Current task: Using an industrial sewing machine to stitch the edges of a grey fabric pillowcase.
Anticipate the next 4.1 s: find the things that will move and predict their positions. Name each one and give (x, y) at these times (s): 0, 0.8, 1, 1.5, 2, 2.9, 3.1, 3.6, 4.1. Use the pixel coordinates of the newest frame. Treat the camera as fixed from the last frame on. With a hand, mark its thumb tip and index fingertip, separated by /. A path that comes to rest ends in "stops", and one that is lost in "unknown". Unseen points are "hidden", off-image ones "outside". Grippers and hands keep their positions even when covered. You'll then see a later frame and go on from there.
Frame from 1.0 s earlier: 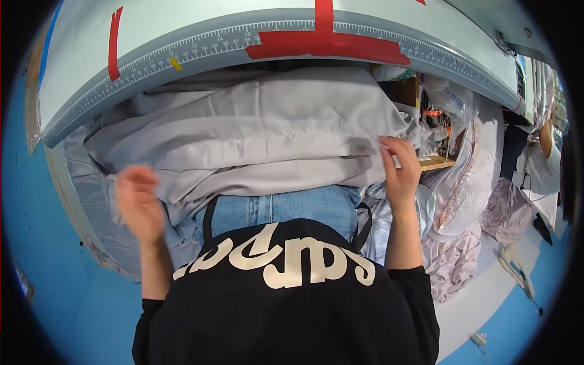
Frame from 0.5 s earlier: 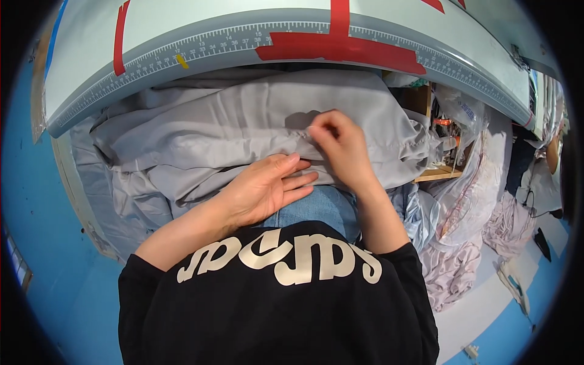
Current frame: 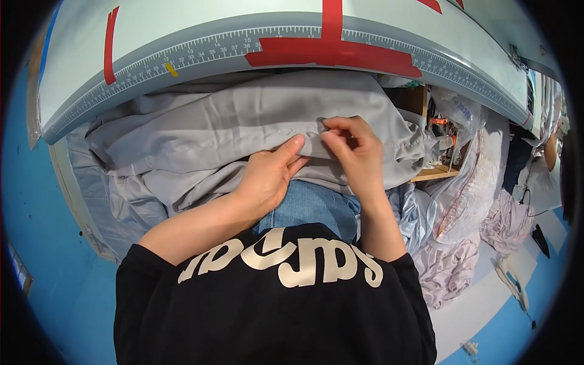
grey fabric pillowcase: (255, 130) (260, 128) (261, 128) (258, 129) (263, 124) (258, 133) (259, 137) (288, 131) (274, 133)
blue-handled thread snips: hidden hidden hidden hidden hidden (532, 98) (482, 131) (328, 190) (336, 152)
left hand: (297, 135)/(304, 136) (295, 140)/(307, 136) (291, 141)/(304, 135) (292, 144)/(303, 136) (297, 141)/(308, 136) (301, 140)/(310, 134) (298, 143)/(309, 137) (283, 145)/(296, 151) (285, 147)/(300, 149)
right hand: (329, 133)/(331, 129) (339, 141)/(340, 134) (359, 127)/(357, 131) (321, 134)/(323, 121) (360, 179)/(358, 180) (529, 104)/(531, 95) (476, 143)/(474, 129) (331, 200)/(328, 172) (340, 165)/(344, 145)

